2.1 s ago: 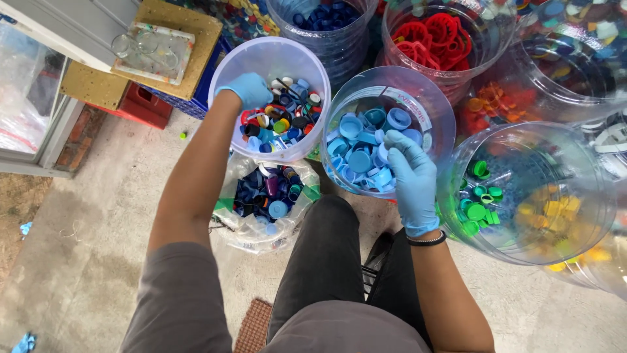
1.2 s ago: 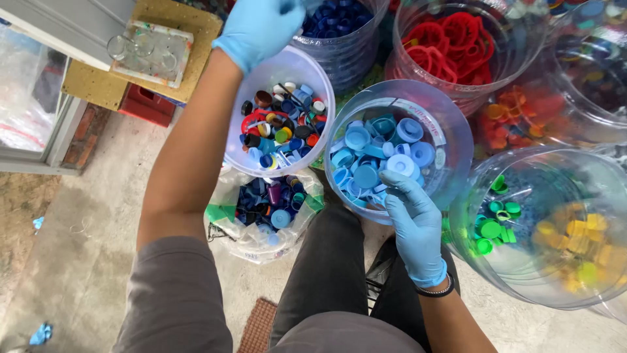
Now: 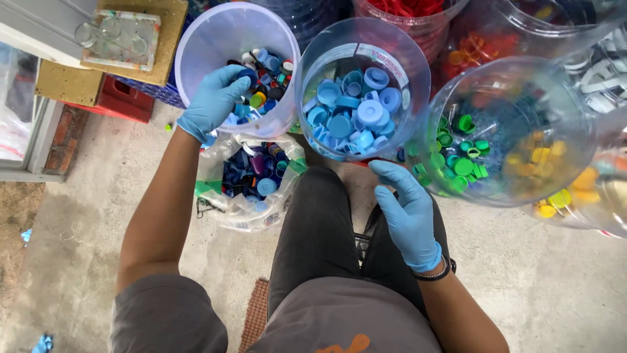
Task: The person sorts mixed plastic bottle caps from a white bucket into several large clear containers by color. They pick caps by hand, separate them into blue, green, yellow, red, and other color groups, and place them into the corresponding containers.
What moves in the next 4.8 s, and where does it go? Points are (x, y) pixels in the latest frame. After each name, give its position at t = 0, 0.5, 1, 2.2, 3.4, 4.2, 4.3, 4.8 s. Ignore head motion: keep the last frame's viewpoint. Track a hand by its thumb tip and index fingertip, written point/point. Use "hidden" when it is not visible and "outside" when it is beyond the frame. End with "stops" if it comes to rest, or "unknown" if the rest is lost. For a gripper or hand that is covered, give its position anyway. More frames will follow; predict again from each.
dark blue bottle cap: (247, 76) (339, 179) (358, 174) hidden hidden hidden hidden hidden
left hand: (250, 81)/(255, 75) (339, 173)/(344, 165) (346, 167)/(354, 168) (235, 99)/(232, 90) (247, 86)/(249, 70) (277, 102)/(262, 64) (279, 97)/(271, 55) (274, 85)/(278, 65)
right hand: (377, 188)/(375, 166) (350, 191)/(362, 160) (351, 183)/(359, 155) (335, 147)/(326, 125) (383, 214)/(375, 194) (381, 218)/(373, 197) (379, 218)/(372, 197) (375, 214)/(368, 194)

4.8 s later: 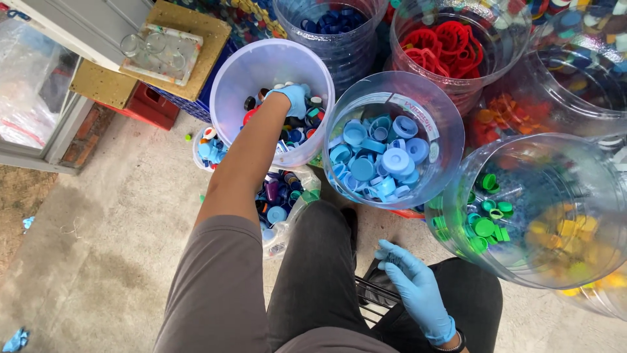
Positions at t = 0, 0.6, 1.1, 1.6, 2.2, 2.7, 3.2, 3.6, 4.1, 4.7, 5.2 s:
dark blue bottle cap: hidden hidden hidden hidden hidden hidden (287, 113) (270, 99) (269, 95) (271, 96) (326, 91)
left hand: (300, 117)/(306, 98) (291, 117)/(307, 108) (283, 118)/(290, 115) (252, 115)/(254, 117) (299, 138)/(314, 113) (303, 140)/(305, 135) (291, 107)/(293, 104) (273, 93)/(273, 87) (271, 89)/(272, 73) (266, 89)/(268, 80) (324, 91)/(329, 81)
right hand: (387, 266)/(382, 243) (387, 268)/(382, 245) (373, 260)/(367, 238) (372, 262)/(365, 241) (376, 263)/(369, 242) (344, 202)/(337, 179) (314, 121)/(308, 97) (272, 67)/(268, 66) (280, 66)/(278, 65) (289, 71)/(289, 62) (373, 124)/(372, 108)

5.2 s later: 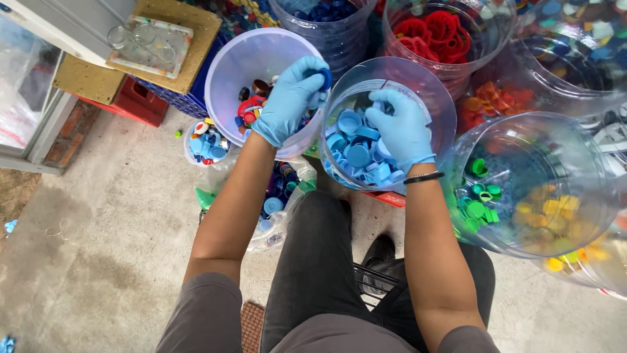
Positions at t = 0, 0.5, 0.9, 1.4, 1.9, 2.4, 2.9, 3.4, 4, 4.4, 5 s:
dark blue bottle cap: (323, 78) (357, 69) (371, 81) (336, 71) (324, 14) hidden hidden hidden hidden hidden hidden
large sky-blue cap: hidden hidden hidden hidden hidden hidden hidden (276, 72) (358, 100) (352, 129) (352, 129)
left hand: (322, 79)/(326, 69) (357, 71)/(358, 64) (369, 79)/(372, 75) (333, 70)/(334, 56) (322, 18)/(314, 10) (282, 33)/(279, 40) (300, 97)/(302, 101) (267, 62)/(275, 66) (286, 82)/(285, 89) (272, 110)/(273, 107) (336, 94)/(337, 97)
right hand: (371, 110)/(368, 95) (365, 90)/(358, 94) (371, 101)/(379, 90) (398, 106)/(408, 88) (339, 18)/outside outside (327, 8)/(321, 3) (303, 85)/(306, 58) (344, 110)/(347, 79) (378, 129)/(384, 102) (352, 118)/(355, 80)

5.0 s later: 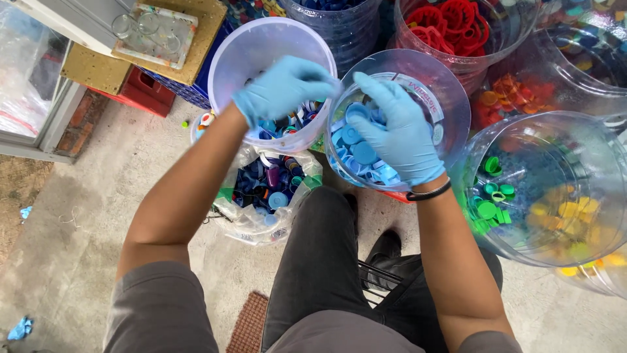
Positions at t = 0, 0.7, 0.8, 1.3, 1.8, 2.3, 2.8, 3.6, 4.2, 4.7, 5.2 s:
small pale blue cap: hidden hidden hidden hidden hidden hidden hidden hidden hidden (294, 64) (377, 100)
left hand: (338, 90)/(340, 93) (293, 98)/(296, 91) (296, 100)/(295, 95) (318, 74)/(316, 81) (326, 63)/(323, 78) (295, 88)/(304, 86) (301, 91)/(304, 86) (306, 90)/(303, 89) (305, 94)/(303, 92) (295, 84)/(292, 81) (382, 109)/(384, 96)
right hand: (354, 116)/(358, 76) (398, 133)/(393, 108) (397, 134)/(393, 109) (388, 129)/(394, 101) (394, 122)/(390, 97) (405, 131)/(401, 104) (403, 131)/(404, 108) (397, 133)/(400, 112) (395, 129)/(395, 111) (350, 118)/(353, 87) (405, 69)/(381, 63)

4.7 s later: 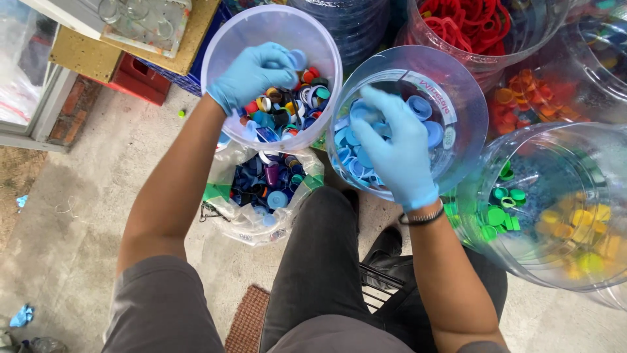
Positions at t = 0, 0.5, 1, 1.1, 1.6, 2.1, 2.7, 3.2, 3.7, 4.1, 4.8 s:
small pale blue cap: (297, 60) (390, 107) (421, 116) (428, 115) (379, 127) stops
large teal cap: hidden hidden hidden hidden hidden hidden hidden (269, 80) (399, 112) stops
left hand: (298, 80)/(295, 77) (393, 113)/(396, 99) (379, 126)/(390, 75) (339, 84)/(340, 51) (272, 134)/(266, 123) (286, 125)/(277, 109) (280, 120)/(272, 121) (278, 67)/(285, 84) (425, 86)/(407, 93) (308, 58)/(310, 72) (260, 99)/(255, 91)
right hand: (358, 123)/(362, 90) (420, 68)/(394, 61) (433, 88)/(430, 84) (436, 93)/(438, 85) (433, 95)/(434, 86) (435, 107)/(430, 93) (439, 113)/(431, 101) (424, 115)/(415, 102) (440, 109)/(435, 88) (452, 118)/(458, 94) (428, 125)/(424, 104)

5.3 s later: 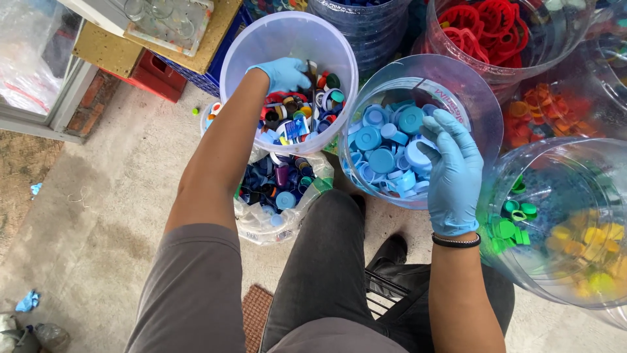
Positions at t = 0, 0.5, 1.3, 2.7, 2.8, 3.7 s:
red plastic bottle handle: (284, 99) (281, 88) (277, 75) (523, 36) stops
left hand: (305, 85)/(308, 70) (272, 103)/(284, 83) (250, 71)/(260, 66) (281, 118)/(279, 114) (282, 117)/(282, 107) (285, 110)/(294, 112)
right hand: (440, 134)/(440, 114) (441, 133)/(437, 114) (362, 93)/(366, 64) unknown

